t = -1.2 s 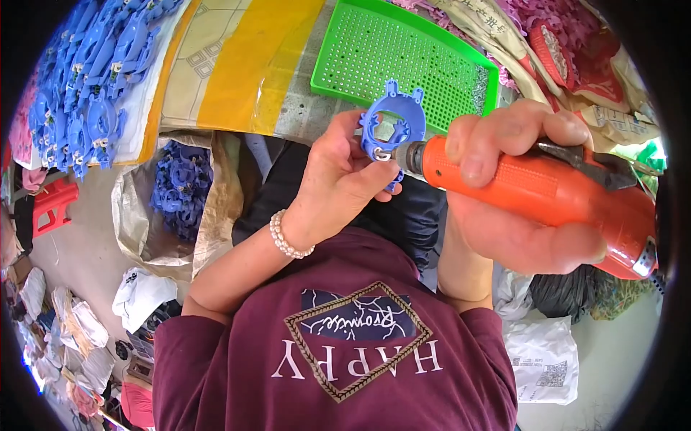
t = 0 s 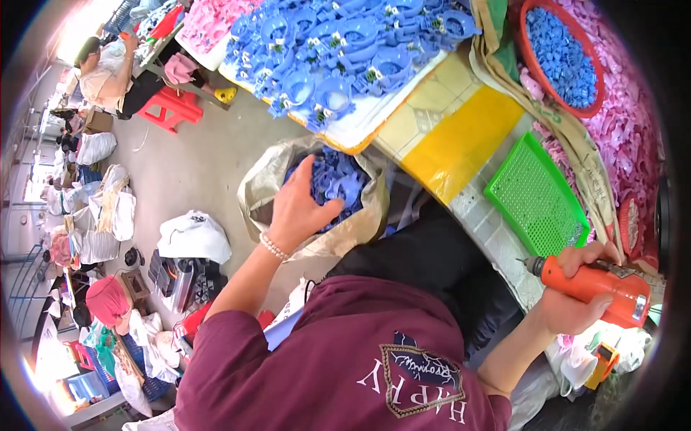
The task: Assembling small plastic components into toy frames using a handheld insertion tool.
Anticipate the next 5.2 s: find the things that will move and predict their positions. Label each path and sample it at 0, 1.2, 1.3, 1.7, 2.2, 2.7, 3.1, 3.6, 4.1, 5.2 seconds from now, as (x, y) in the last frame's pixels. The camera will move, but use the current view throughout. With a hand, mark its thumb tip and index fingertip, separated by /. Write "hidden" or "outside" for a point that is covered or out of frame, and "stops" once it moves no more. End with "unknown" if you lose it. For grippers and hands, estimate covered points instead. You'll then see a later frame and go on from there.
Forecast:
orange electric screwdriver: (592, 284) (593, 272) (593, 272) (594, 268) (595, 272) (621, 267) (612, 232) (607, 228) (608, 227) (612, 233)
blue plastic toy frame: hidden (354, 36) (354, 36) (351, 30) (373, 12) (472, 141) (489, 231) (497, 235) (501, 235) (504, 234)
left hand: (337, 198)/(316, 160) (353, 48)/(333, 30) (354, 48)/(334, 29) (347, 42)/(330, 28) (373, 22)/(360, 19) (472, 161)/(476, 138) (491, 254)/(494, 227) (491, 266)/(500, 231) (495, 263)/(501, 228) (497, 260)/(503, 227)
right hand: (609, 303)/(608, 248) (598, 278)/(602, 231) (598, 278)/(602, 231) (599, 273)/(601, 228) (596, 276)/(599, 232) (622, 264)/(622, 226) (616, 225)/(610, 203) (612, 221)/(607, 203) (612, 220)/(606, 201) (620, 228)/(612, 203)

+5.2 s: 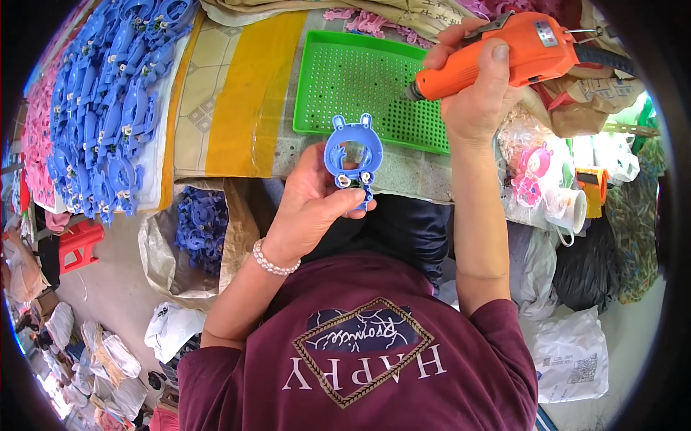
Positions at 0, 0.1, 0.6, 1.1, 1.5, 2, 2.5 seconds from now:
orange electric screwdriver: (494, 58) (505, 62) (538, 184) (528, 191) (512, 232) (510, 54) (486, 48)
blue plastic toy frame: (353, 156) (355, 155) (362, 147) (365, 152) (369, 152) (362, 153) (362, 148)
left hand: (362, 191)/(350, 148) (364, 189)/(351, 146) (372, 185)/(355, 141) (375, 191)/(360, 146) (380, 193)/(362, 147) (371, 191)/(357, 151) (373, 188)/(354, 143)
right hand: (500, 46)/(470, 24) (514, 49)/(481, 26) (616, 253)/(539, 84) (586, 263)/(506, 99) (575, 256)/(489, 101) (507, 31)/(482, 19) (478, 29)/(462, 24)

